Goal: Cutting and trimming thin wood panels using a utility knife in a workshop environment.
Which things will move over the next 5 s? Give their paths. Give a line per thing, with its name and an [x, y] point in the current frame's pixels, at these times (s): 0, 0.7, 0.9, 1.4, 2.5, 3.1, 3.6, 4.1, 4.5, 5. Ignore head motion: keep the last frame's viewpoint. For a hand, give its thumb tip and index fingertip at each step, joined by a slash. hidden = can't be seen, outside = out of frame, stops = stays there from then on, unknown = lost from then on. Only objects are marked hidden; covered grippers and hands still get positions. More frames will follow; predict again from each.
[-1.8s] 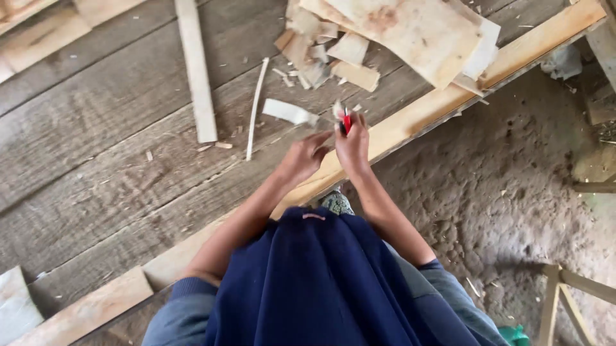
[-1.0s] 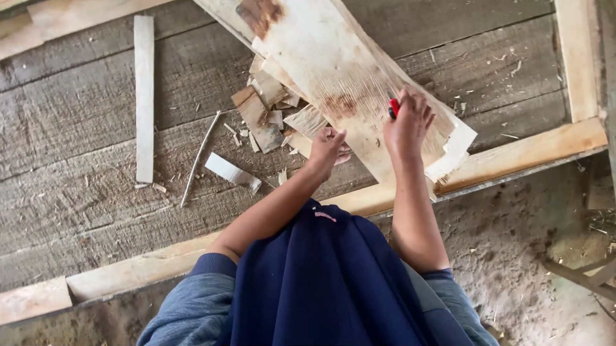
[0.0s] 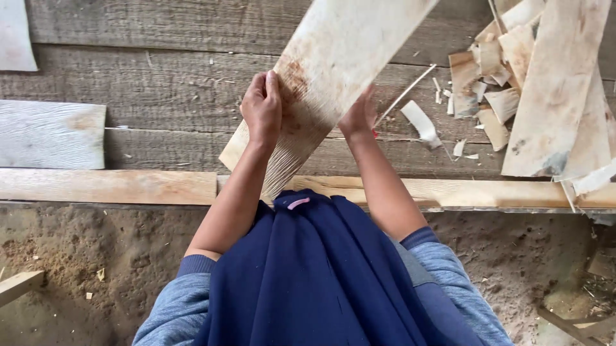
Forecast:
red utility knife: [373, 132] [397, 156] [399, 165] [330, 159] [312, 175] [312, 177] [311, 177] [312, 178] [319, 172] [317, 163]
pale wood panel with reddish knot: [322, 72] [305, 98] [308, 104] [295, 115] [302, 114] [302, 116] [309, 115] stops
narrow wooden guide strip: [405, 75] [434, 88] [453, 89] [292, 90] [287, 90] [287, 93] [289, 92] [290, 93] stops
left hand: [271, 74]/[277, 79] [282, 76]/[282, 77] [277, 75]/[277, 68] [288, 117]/[282, 88] [300, 129]/[295, 98] [300, 132]/[293, 98] [300, 131]/[293, 98] [302, 134]/[294, 99] stops
right hand: [348, 102]/[349, 89] [386, 144]/[401, 143] [392, 152]/[406, 148] [314, 161]/[322, 135] [298, 177]/[317, 141] [300, 178]/[317, 143] [300, 179]/[317, 144] [300, 178]/[317, 145] [305, 174]/[322, 142] [311, 169]/[317, 146]

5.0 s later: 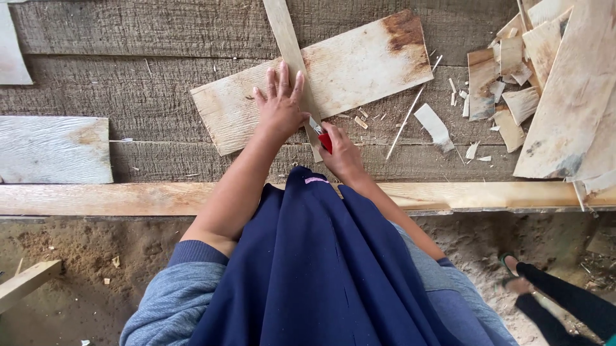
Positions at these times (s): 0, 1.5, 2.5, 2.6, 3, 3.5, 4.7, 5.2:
red utility knife: [324, 140] [308, 75] [316, 120] [318, 129] [323, 144] [302, 82] [313, 119] [322, 143]
pale wood panel with reddish knot: [314, 83] [309, 87] [309, 89] [309, 89] [308, 89] [306, 97] stops
narrow wooden guide strip: [294, 69] [293, 75] [291, 78] [290, 76] [289, 79] [290, 88] stops
left hand: [309, 114]/[300, 73] [306, 127]/[297, 77] [301, 124]/[294, 77] [303, 125]/[294, 76] [303, 128]/[292, 77] [300, 132]/[292, 85] [298, 132]/[294, 82] [304, 132]/[293, 81]
right hand: [319, 147]/[324, 123] [297, 79]/[312, 74] [312, 131]/[322, 125] [310, 141]/[323, 132] [316, 154]/[330, 147] [293, 90]/[305, 79] [308, 126]/[313, 118] [319, 155]/[323, 147]

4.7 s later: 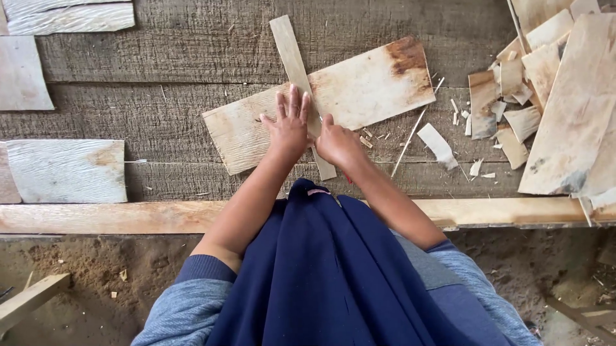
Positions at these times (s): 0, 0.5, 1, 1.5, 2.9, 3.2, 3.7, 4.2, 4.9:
red utility knife: [325, 130] [333, 152] [324, 106] [317, 96] [322, 113] [312, 96] [319, 119] [330, 152] [314, 97]
right hand: [321, 136]/[325, 128] [331, 164]/[335, 156] [317, 113]/[328, 106] [304, 96]/[317, 91] [315, 120]/[324, 112] [304, 100]/[316, 95] [314, 127]/[321, 118] [329, 163]/[333, 155] [304, 99]/[317, 96]

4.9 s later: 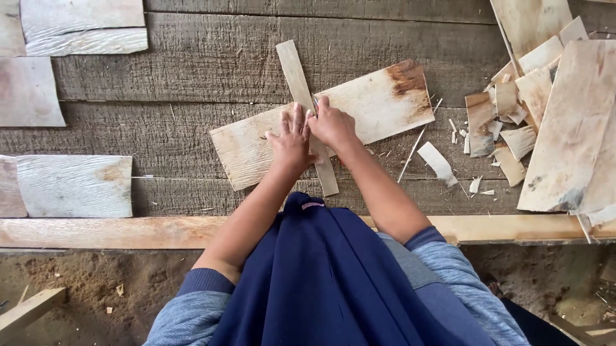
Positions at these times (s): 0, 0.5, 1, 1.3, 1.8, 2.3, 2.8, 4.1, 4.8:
red utility knife: [319, 112] [324, 125] [329, 150] [337, 166] [357, 148] [404, 149] [411, 145] [333, 97] [350, 100]
pale wood panel with reddish knot: [323, 124] [322, 125] [324, 125] [325, 123] [321, 126] [321, 122] [277, 143] [277, 129] [286, 114]
narrow wooden guide strip: [307, 117] [307, 118] [308, 119] [307, 117] [307, 121] [303, 116] [303, 115] [396, 64] [396, 64]
wood offcut with dark brown corner: hidden hidden hidden hidden hidden hidden [377, 90] [389, 81] [389, 81]
left hand: [318, 158]/[309, 113] [316, 159]/[309, 112] [316, 158]/[309, 111] [321, 159]/[310, 110] [317, 157]/[311, 111] [318, 156]/[309, 108] [320, 155]/[310, 107] [318, 144]/[307, 107] [264, 139]/[242, 114]
right hand: [309, 114]/[322, 111] [318, 132]/[323, 126] [328, 160]/[332, 153] [335, 179]/[340, 171] [348, 154]/[354, 146] [404, 127]/[418, 134] [405, 121]/[423, 125] [324, 109]/[338, 94] [338, 111]/[352, 107]

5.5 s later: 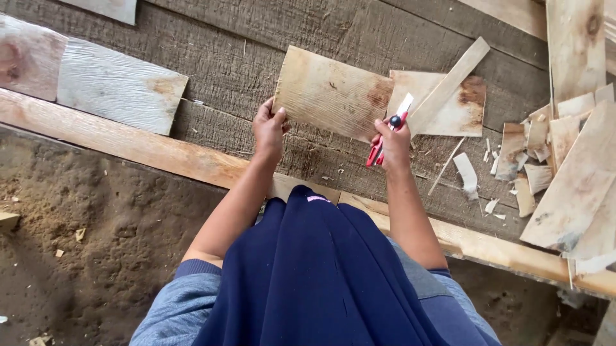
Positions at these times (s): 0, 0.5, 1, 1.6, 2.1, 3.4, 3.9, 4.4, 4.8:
red utility knife: [391, 129] [388, 129] [378, 145] [373, 137] [371, 139] [300, 113] [278, 116] [268, 120] [355, 111]
pale wood panel with reddish knot: [333, 94] [316, 112] [317, 123] [317, 121] [308, 122] [289, 123] stops
left hand: [282, 109]/[273, 96] [284, 113]/[285, 94] [288, 123]/[279, 95] [271, 115]/[260, 91] [263, 113]/[261, 93] [267, 148]/[267, 144] [255, 141]/[258, 136] [255, 140]/[257, 135] [274, 145]/[286, 128]
right hand: [377, 121]/[384, 122] [381, 132]/[389, 126] [367, 146]/[378, 144] [362, 132]/[373, 124] [359, 135]/[368, 130] [291, 118]/[295, 110] [285, 120]/[285, 116] [281, 118]/[279, 113] [354, 120]/[358, 111]

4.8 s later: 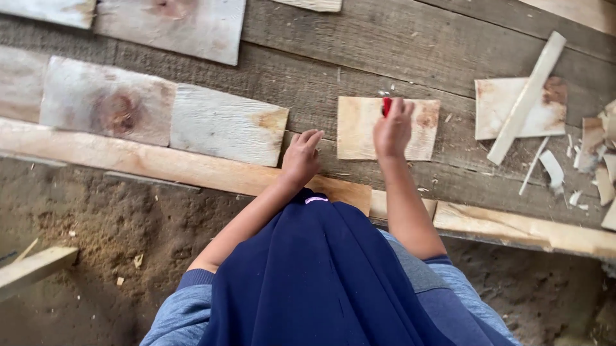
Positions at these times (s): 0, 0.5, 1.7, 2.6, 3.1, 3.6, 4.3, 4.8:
red utility knife: [387, 107] [425, 131] [522, 191] [536, 192] [573, 200] outside [547, 173] [527, 161]
pale wood panel with reddish knot: [387, 129] [445, 137] outside [475, 138] stops
long wood panel with gray-black spot: outside outside outside outside outside outside [580, 136] [516, 144]
left hand: [314, 153]/[323, 134] [337, 139]/[322, 115] [498, 184]/[490, 166] [508, 197]/[515, 192] [526, 201]/[523, 179] [559, 175]/[557, 168] [492, 167]/[481, 162] [475, 164]/[480, 150]
right hand: [387, 116]/[390, 107] [418, 137]/[429, 123] [518, 190]/[530, 184] [533, 192]/[541, 192] [564, 200]/[588, 194] [606, 193]/[610, 188] [540, 164]/[543, 160] [515, 164]/[515, 157]

